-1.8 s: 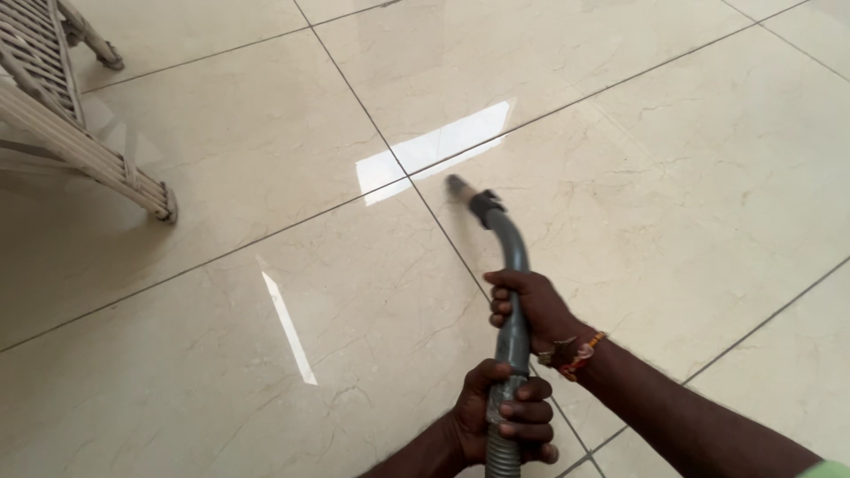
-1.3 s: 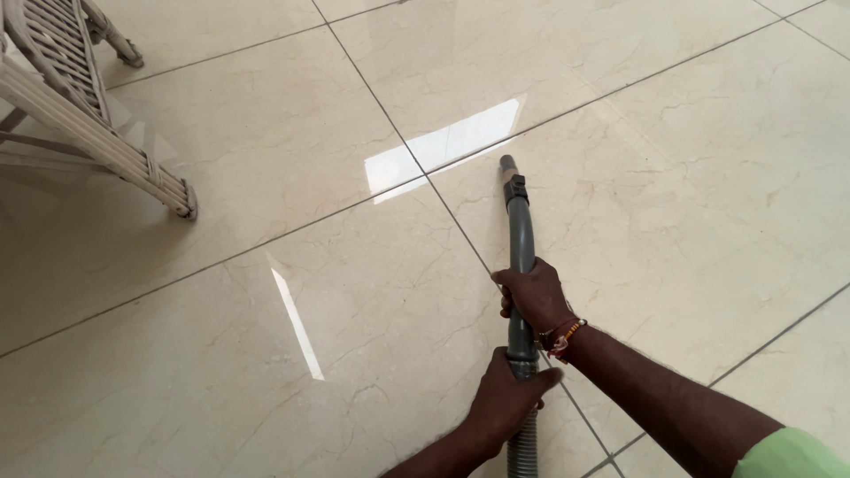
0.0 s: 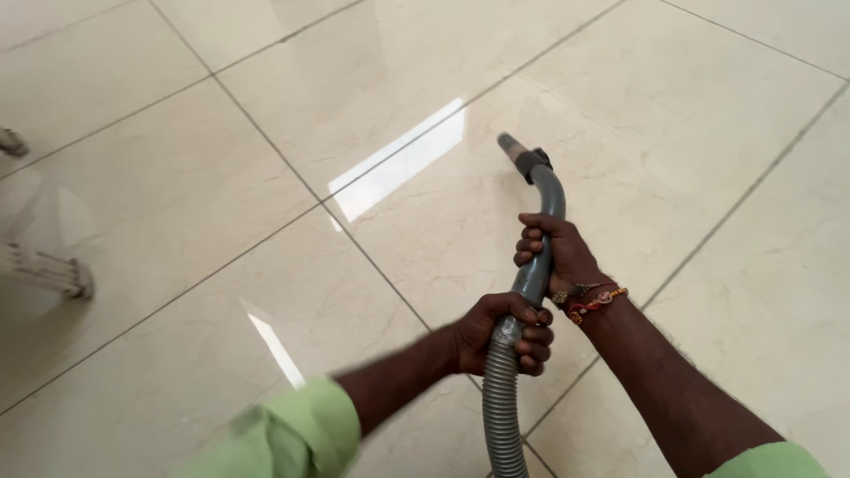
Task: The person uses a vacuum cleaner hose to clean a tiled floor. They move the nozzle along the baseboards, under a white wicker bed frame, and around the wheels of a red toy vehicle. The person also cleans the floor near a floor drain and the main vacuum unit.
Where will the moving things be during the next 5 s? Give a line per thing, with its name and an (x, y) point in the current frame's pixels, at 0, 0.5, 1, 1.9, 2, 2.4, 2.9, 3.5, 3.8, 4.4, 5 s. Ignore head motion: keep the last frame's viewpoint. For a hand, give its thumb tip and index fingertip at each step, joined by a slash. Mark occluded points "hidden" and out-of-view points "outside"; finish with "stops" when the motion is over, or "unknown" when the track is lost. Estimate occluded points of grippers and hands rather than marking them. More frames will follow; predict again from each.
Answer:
gray vacuum hose with handle and nozzle: (550, 216) (489, 219) (571, 250) (507, 236) (487, 232) (480, 238) (660, 302) (646, 287) (593, 311) (594, 325) (599, 326)
left hand: (530, 315)/(532, 320) (517, 338)/(484, 317) (572, 345)/(611, 358) (523, 340)/(515, 343) (504, 337)/(482, 336) (501, 350)/(500, 354) (650, 420)/(681, 453) (671, 405)/(632, 399) (622, 433)/(611, 432) (631, 466)/(600, 454) (661, 453)/(647, 444)
right hand: (521, 217)/(533, 225) (465, 239)/(475, 241) (546, 257)/(556, 265) (482, 256)/(488, 259) (459, 252)/(467, 255) (458, 259)/(467, 262) (654, 312)/(654, 321) (620, 293)/(622, 299) (565, 324)/(573, 332) (568, 345)/(577, 346) (575, 348)/(587, 350)

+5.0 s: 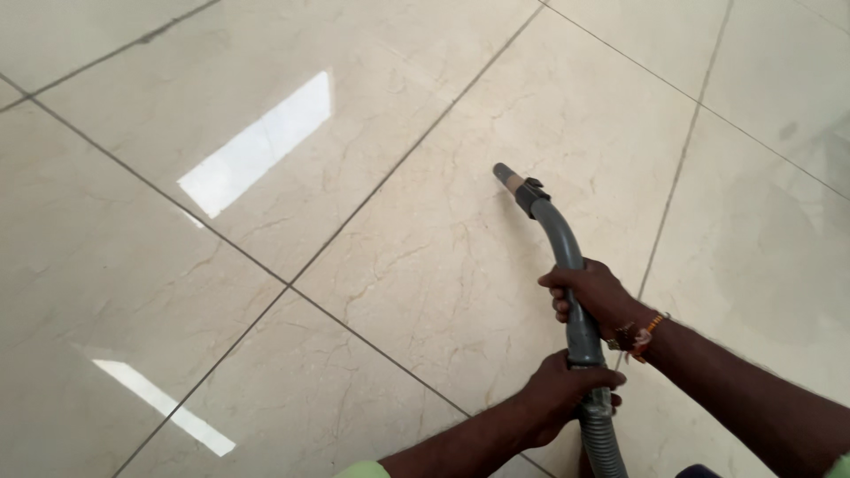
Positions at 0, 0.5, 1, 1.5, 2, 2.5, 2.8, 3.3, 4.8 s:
gray vacuum hose with handle and nozzle: (567, 255) (448, 209) (467, 277) (469, 284) (557, 297) (481, 266) (509, 279) (493, 270) (461, 209)
left hand: (616, 374)/(604, 369) (492, 294)/(488, 289) (471, 358)/(455, 349) (489, 307)/(469, 306) (555, 329)/(536, 314) (499, 300)/(474, 297) (520, 315)/(495, 305) (510, 301)/(483, 300) (483, 207)/(456, 237)
right hand: (541, 276)/(553, 279) (425, 226)/(444, 237) (447, 225)/(449, 228) (456, 229)/(473, 220) (547, 241)/(570, 224) (459, 213)/(477, 187) (489, 226)/(512, 203) (473, 217)/(503, 194) (466, 232)/(469, 258)

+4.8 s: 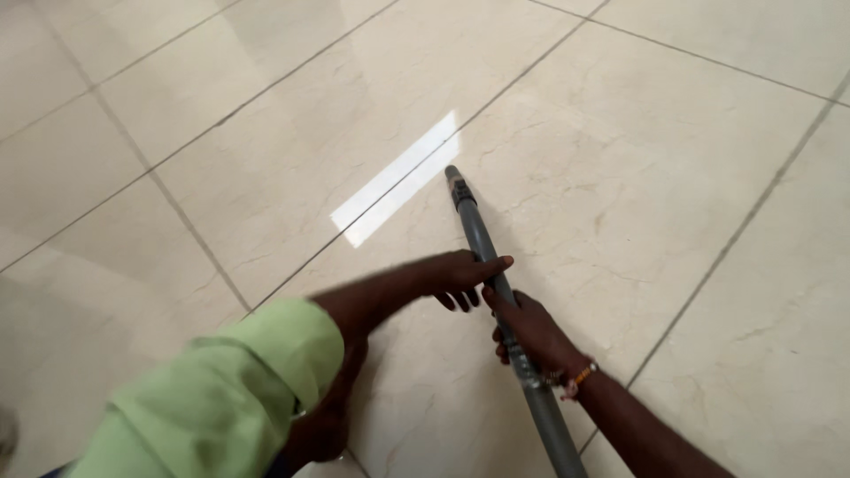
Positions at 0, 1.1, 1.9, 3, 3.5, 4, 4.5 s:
gray vacuum hose with handle and nozzle: (486, 259) (567, 324) (554, 334) (551, 284) (635, 299) (546, 350) (630, 413)
left hand: (510, 258)/(486, 286) (582, 307)/(556, 291) (560, 316)/(545, 302) (534, 296)/(556, 258) (610, 305)/(649, 276) (528, 362)/(550, 328) (607, 433)/(644, 406)
right hand: (485, 289)/(494, 315) (574, 367)/(605, 368) (571, 377)/(597, 372) (533, 297)/(538, 287) (610, 310)/(624, 315) (530, 369)/(541, 364) (594, 420)/(597, 422)

